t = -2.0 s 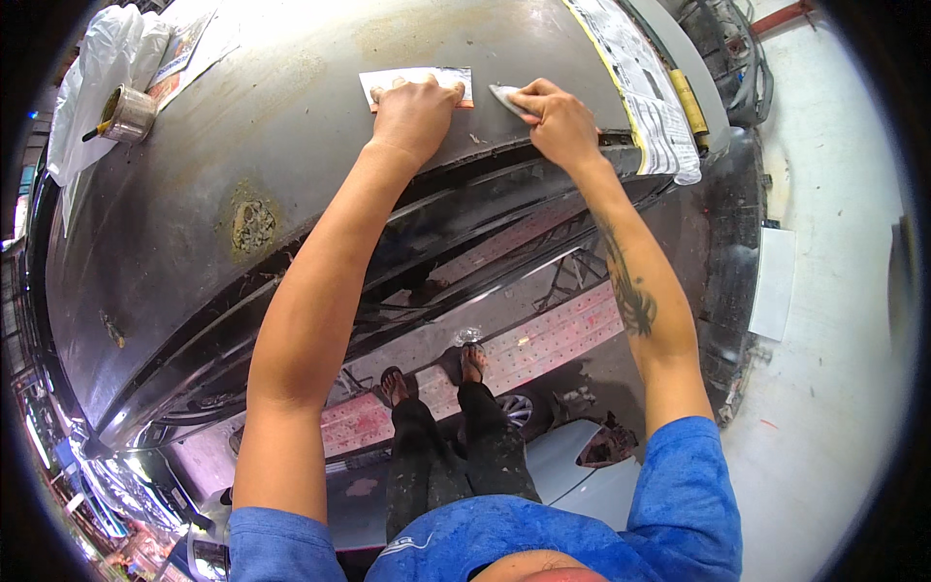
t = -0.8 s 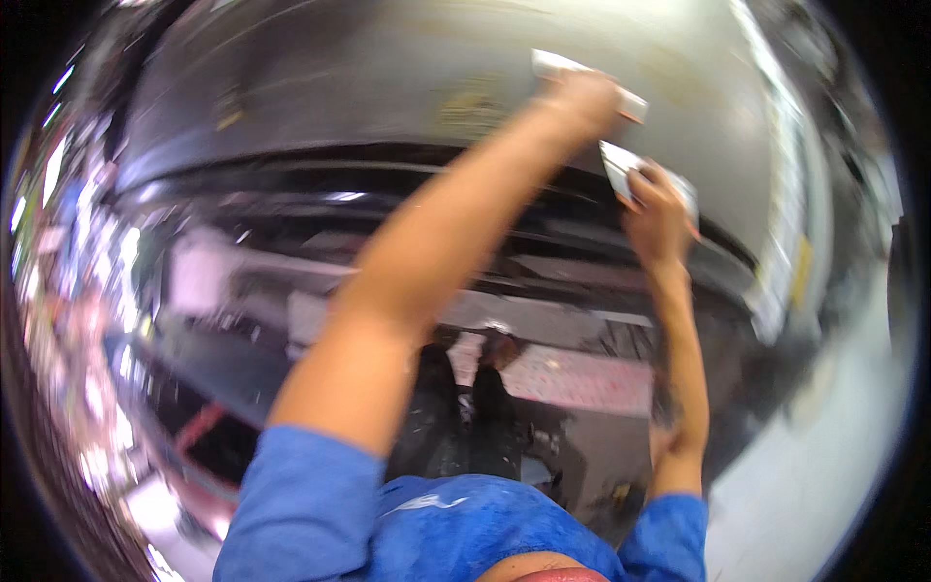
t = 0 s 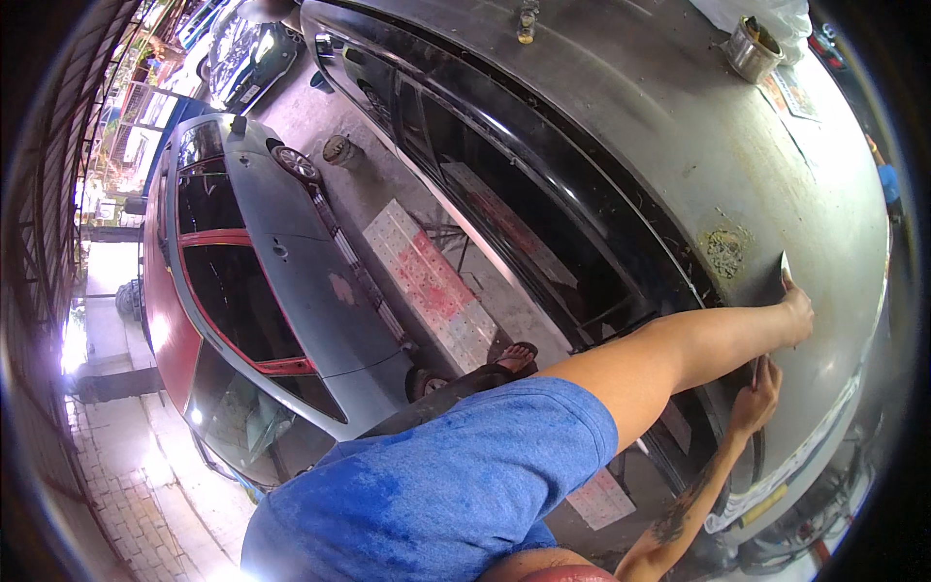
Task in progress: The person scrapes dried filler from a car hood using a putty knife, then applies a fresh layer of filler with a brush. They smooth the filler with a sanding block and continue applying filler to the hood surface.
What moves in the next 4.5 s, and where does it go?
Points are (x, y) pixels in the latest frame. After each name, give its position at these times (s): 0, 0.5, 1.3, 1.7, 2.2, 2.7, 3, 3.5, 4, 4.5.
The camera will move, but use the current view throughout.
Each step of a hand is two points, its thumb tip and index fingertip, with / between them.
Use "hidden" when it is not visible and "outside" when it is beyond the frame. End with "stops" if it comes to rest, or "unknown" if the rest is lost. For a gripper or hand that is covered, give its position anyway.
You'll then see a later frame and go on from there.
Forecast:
wide metal scraper with orange grip: (788, 282) (789, 286) (775, 296) (785, 327) (784, 324) (787, 325) (787, 325) (790, 328) (794, 347) (762, 368)
metal scraper with orange grip: (759, 372) (751, 386) (782, 403) (771, 430) (766, 447) (756, 454) (756, 451) (770, 443) (745, 450) (751, 443)
left hand: (788, 342)/(792, 331) (789, 345)/(793, 337) (767, 310)/(778, 319) (771, 338)/(787, 352) (770, 331)/(784, 344) (774, 330)/(785, 341) (774, 329)/(786, 342) (778, 333)/(789, 347) (782, 340)/(797, 363) (744, 361)/(765, 384)
right hand: (749, 384)/(757, 354) (758, 384)/(766, 359) (770, 403)/(780, 392) (758, 433)/(771, 421) (755, 449)/(769, 439) (759, 453)/(770, 440) (756, 452)/(770, 438) (757, 444)/(768, 435) (734, 447)/(748, 435) (738, 435)/(752, 424)

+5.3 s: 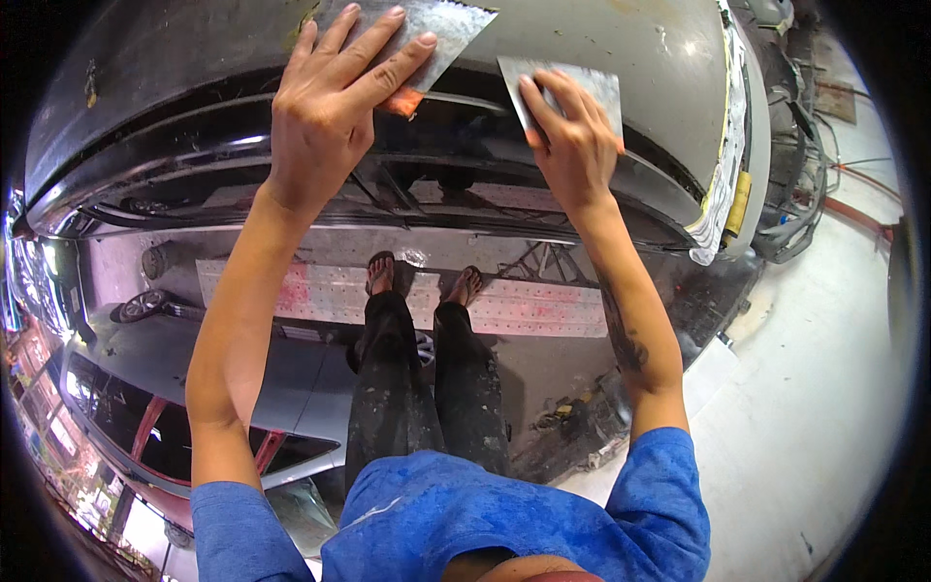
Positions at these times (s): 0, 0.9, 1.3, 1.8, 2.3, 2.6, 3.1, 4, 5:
wide metal scraper with orange grip: (407, 44) (239, 80) (233, 53) (233, 13) outside (183, 19) (145, 85) (148, 107) (136, 99)
metal scraper with orange grip: (563, 100) (436, 73) (405, 14) outside outside outside (192, 19) (181, 20) (165, 67)
small dark crusted brush: (90, 83) (90, 83) (90, 83) (90, 83) (90, 83) (90, 83) (90, 83) (90, 83) (137, 18)
left hand: (361, 71)/(433, 43) (230, 93)/(255, 53) (215, 70)/(234, 38) (253, 15)/outside outside (204, 20)/(218, 7) (159, 94)/(168, 64) (156, 117)/(161, 94) (143, 107)/(147, 97)
right hand: (531, 134)/(526, 90) (445, 110)/(425, 67) (454, 47)/(428, 17) outside outside outside (257, 5)/(242, 0) (238, 11)/outside outside

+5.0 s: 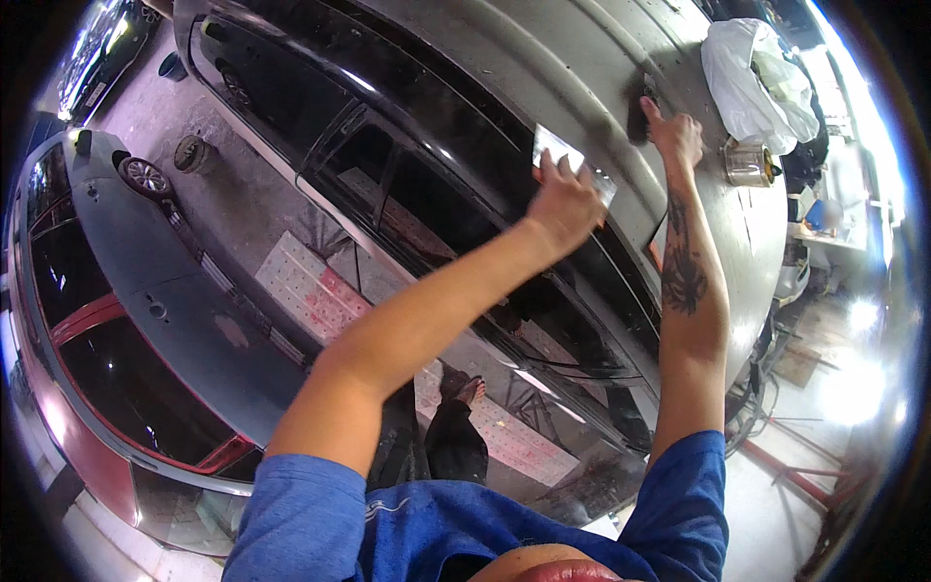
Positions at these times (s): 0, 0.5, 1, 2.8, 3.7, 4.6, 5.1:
wide metal scraper with orange grip: (573, 167) (524, 125) (484, 89) (440, 75) (392, 15) outside outside
left hand: (586, 199)/(582, 185) (540, 146)/(552, 136) (489, 105)/(509, 95) (423, 64)/(452, 56) (389, 17)/(415, 11) outside outside
right hand: (643, 99)/(674, 121) (623, 204)/(646, 200) (598, 192)/(631, 184) (591, 194)/(624, 186) (604, 207)/(636, 195) (618, 221)/(645, 210) (620, 226)/(647, 216)

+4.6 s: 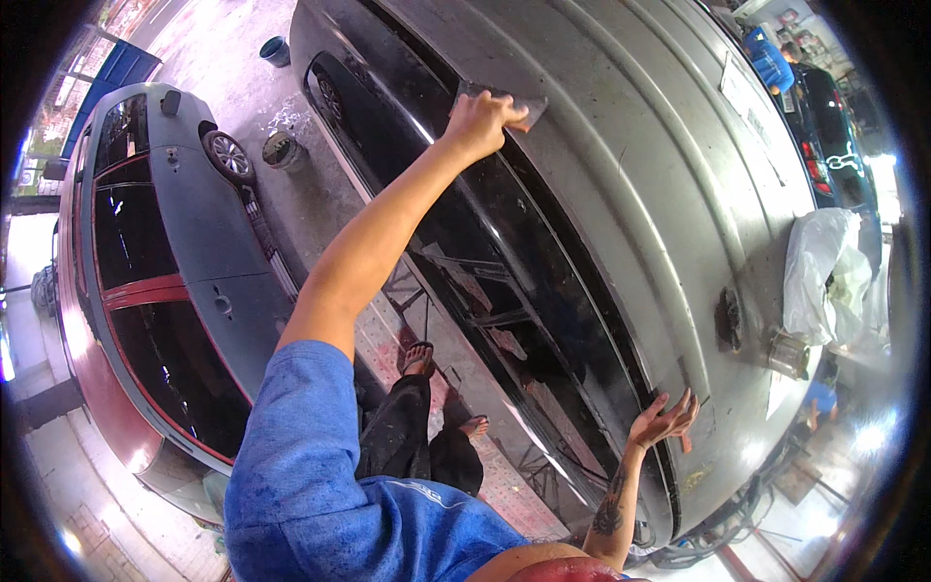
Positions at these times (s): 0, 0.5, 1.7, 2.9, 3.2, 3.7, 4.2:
wide metal scraper with orange grip: (503, 106) (478, 62) (483, 67) (446, 24) (433, 7) (399, 21) outside
left hand: (494, 111)/(521, 106) (455, 69)/(485, 67) (462, 66)/(478, 66) (431, 42)/(446, 35) (417, 24)/(434, 16) (383, 23)/(402, 16) (370, 7)/outside
right hand: (667, 393)/(691, 389) (668, 397)/(690, 393) (667, 368)/(691, 361) (504, 167)/(547, 146) (502, 169)/(545, 145) (504, 174)/(545, 148) (504, 174)/(548, 152)

